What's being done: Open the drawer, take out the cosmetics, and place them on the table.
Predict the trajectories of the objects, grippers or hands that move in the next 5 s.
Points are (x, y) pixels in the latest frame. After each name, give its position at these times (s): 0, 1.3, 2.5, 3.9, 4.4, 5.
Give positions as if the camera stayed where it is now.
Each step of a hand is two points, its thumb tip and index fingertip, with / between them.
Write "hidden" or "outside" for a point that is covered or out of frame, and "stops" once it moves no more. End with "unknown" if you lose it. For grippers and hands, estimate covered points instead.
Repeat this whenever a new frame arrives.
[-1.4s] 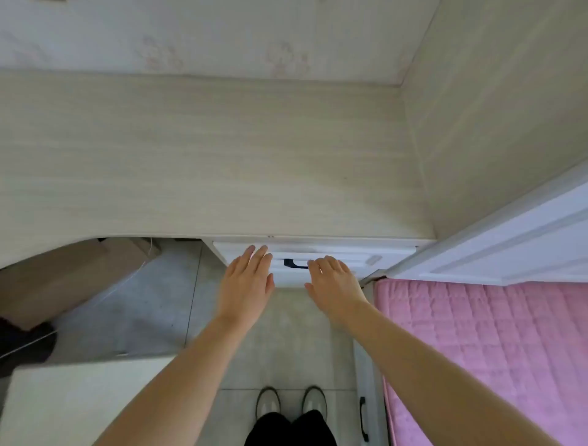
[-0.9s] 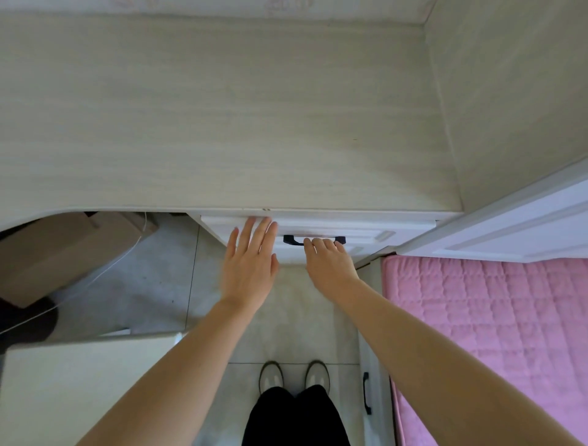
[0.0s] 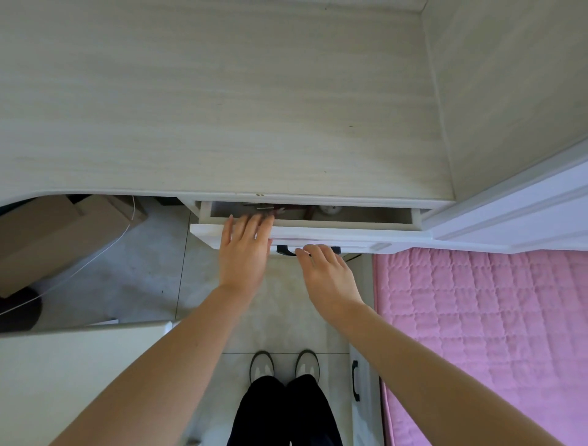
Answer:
white drawer with black handle: (309, 232) (309, 323) (301, 358) stops
round silver compact with ring: hidden (253, 313) (253, 313) (254, 254) (248, 249) (150, 149)
round pink and blue patterned compact: hidden (350, 297) (350, 297) (312, 245) (308, 250) (260, 158)
left hand: (264, 239)/(265, 216) (254, 350)/(261, 320) (269, 319)/(265, 308) (263, 290)/(250, 260) (273, 278)/(254, 259) (221, 195)/(224, 197)
right hand: (322, 287)/(305, 254) (365, 350)/(338, 311) (344, 322)/(338, 305) (315, 275)/(334, 256) (316, 272)/(325, 253) (299, 220)/(305, 187)

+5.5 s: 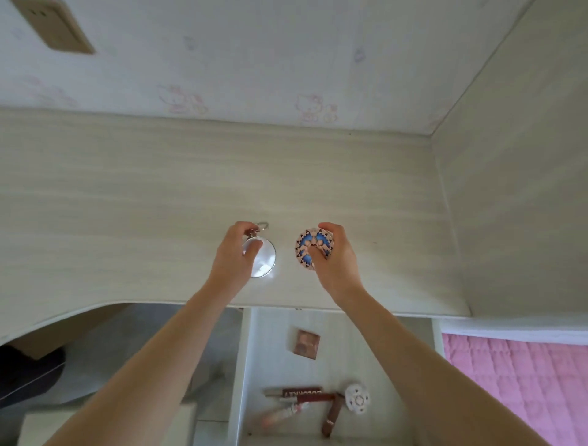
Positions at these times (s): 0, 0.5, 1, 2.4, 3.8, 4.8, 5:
round silver compact with ring: (257, 257) (264, 229) (264, 230) (266, 195) stops
round pink and blue patterned compact: (315, 248) (308, 229) (303, 231) (305, 198) stops
square brown eyeshadow palette: (307, 344) (307, 344) (307, 344) (307, 344) (307, 344) (309, 349) (310, 356)
left hand: (255, 241)/(256, 229) (267, 214)/(268, 208) (265, 216)/(265, 204) (271, 206)/(269, 186) (300, 354)/(304, 345) (312, 357)/(301, 337) (311, 362)/(303, 345)
right hand: (316, 247)/(321, 224) (305, 231)/(309, 210) (303, 230)/(309, 214) (312, 216)/(300, 190) (355, 385)/(353, 360) (350, 394)/(365, 388) (347, 398)/(364, 385)

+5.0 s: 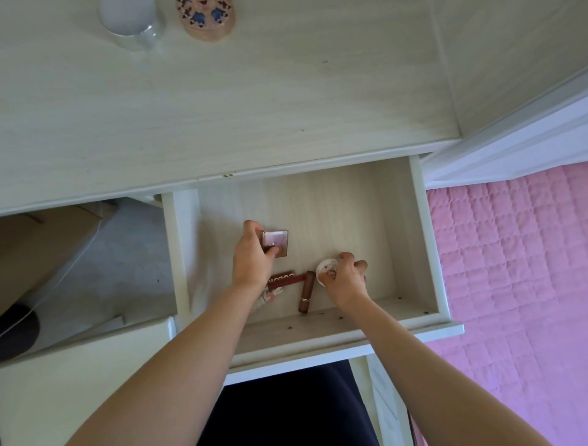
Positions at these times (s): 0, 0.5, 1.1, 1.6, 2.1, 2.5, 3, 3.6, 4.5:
square brown eyeshadow palette: (274, 243) (264, 248) (221, 213) (154, 115) (153, 108) (156, 107) (157, 107) (155, 76) (150, 75)
small round white floral jar: (329, 272) (333, 268) (300, 201) (220, 91) (213, 94) (219, 96) (220, 96) (213, 57) (215, 55)
left hand: (276, 249)/(262, 232) (266, 256)/(256, 238) (230, 217)/(213, 196) (148, 118)/(140, 81) (146, 108)/(116, 73) (151, 110)/(118, 83) (167, 132)/(160, 100) (162, 105)/(157, 71) (211, 223)/(211, 195)
right hand: (322, 274)/(340, 258) (324, 271)/(343, 260) (290, 199)/(305, 183) (208, 82)/(218, 61) (200, 88)/(208, 68) (213, 85)/(223, 59) (237, 123)/(209, 81) (231, 84)/(200, 41) (282, 198)/(269, 161)

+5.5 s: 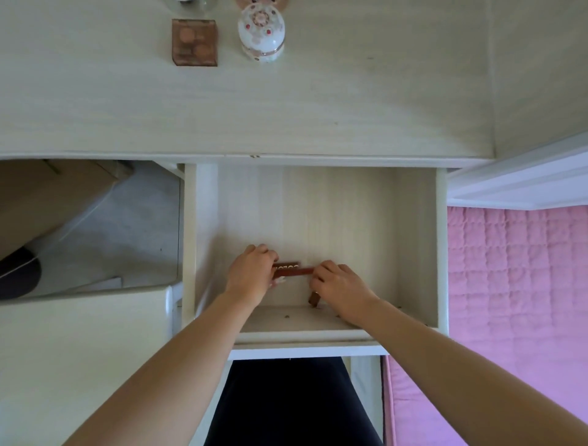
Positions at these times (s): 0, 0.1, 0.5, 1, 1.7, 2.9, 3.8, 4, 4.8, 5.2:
slim brown lettered cosmetic pencil: (279, 266) (279, 266) (269, 259) (254, 264) (260, 278) (252, 245) (300, 98) (319, 66) (323, 26) (315, 23)
pale pink cosmetic tube: (276, 281) (276, 281) (276, 281) (276, 281) (268, 292) (267, 241) (317, 95) (336, 64) (335, 34) (333, 26)
slim dark red lip gloss: (290, 272) (290, 272) (290, 272) (285, 274) (302, 271) (318, 242) (363, 110) (363, 75) (341, 47) (344, 47)
brown lipstick with gold band: (317, 291) (317, 291) (327, 284) (304, 269) (306, 266) (331, 239) (381, 100) (381, 60) (358, 32) (357, 37)
left hand: (279, 270)/(277, 258) (278, 272)/(276, 258) (267, 259)/(265, 257) (262, 269)/(254, 273) (270, 291)/(254, 293) (266, 234)/(271, 230) (315, 75)/(319, 88) (335, 40)/(334, 55) (334, 8)/(321, 34) outside/(313, 25)
right hand: (327, 286)/(312, 278) (330, 290)/(318, 285) (342, 280)/(330, 269) (308, 270)/(304, 265) (312, 271)/(310, 261) (312, 239)/(311, 229) (366, 105)/(361, 99) (367, 66)/(363, 60) (350, 26)/(349, 36) (353, 26)/(361, 33)

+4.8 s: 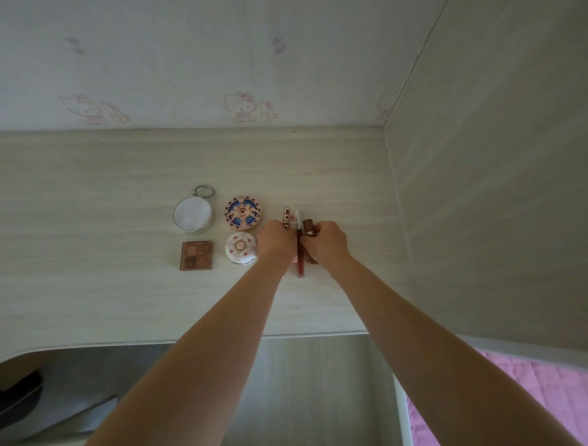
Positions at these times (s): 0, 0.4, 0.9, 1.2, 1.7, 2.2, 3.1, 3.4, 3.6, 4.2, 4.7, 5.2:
white drawer with black handle: (308, 440) (308, 440) (308, 440) (308, 440) (308, 440) (308, 440) outside outside outside (291, 422) (290, 385) (289, 371)
slim brown lettered cosmetic pencil: (287, 230) (280, 231) (285, 233) (281, 243) stops
left hand: (291, 225)/(286, 235) (293, 220)/(279, 233) (284, 234)/(280, 237) (278, 252)/(281, 246) (258, 326)/(263, 303) outside/(260, 438) outside outside outside outside/(257, 427) (232, 420)/(259, 382) (250, 387)/(254, 368)
right hand: (303, 237)/(304, 240) (306, 236)/(313, 236) (313, 234)/(317, 238) (317, 247)/(319, 238) (313, 336)/(311, 310) outside/(307, 438) outside outside outside outside/(326, 427) (349, 420)/(322, 381) (344, 394)/(325, 366)

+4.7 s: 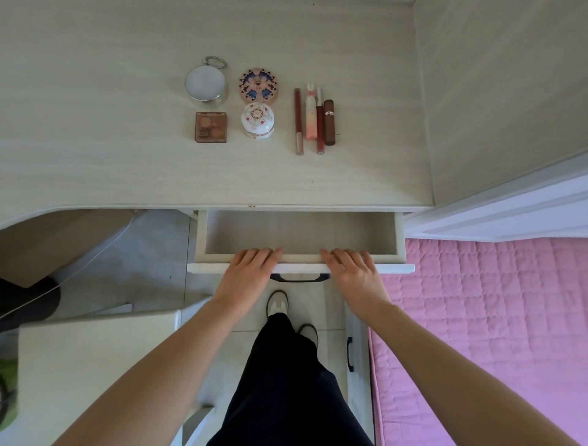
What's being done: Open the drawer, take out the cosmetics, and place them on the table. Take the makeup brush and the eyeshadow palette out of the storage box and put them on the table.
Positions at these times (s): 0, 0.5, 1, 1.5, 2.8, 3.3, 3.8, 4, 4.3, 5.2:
white drawer with black handle: (300, 263) (300, 248) (301, 247) (300, 246) (300, 218) stops
left hand: (249, 282)/(273, 253) (265, 257)/(269, 241) (246, 254)/(252, 261) (243, 244)/(246, 245) (236, 215)/(247, 215) (245, 224)/(250, 222) (323, 306)/(324, 291) (362, 357)/(365, 333) (366, 421)/(383, 402) outside
right hand: (355, 286)/(331, 256) (352, 265)/(335, 242) (358, 256)/(354, 264) (360, 248)/(360, 243) (371, 223)/(360, 216) (362, 229)/(356, 224) (390, 334)/(390, 313) (404, 391)/(403, 363) outside/(414, 432) outside

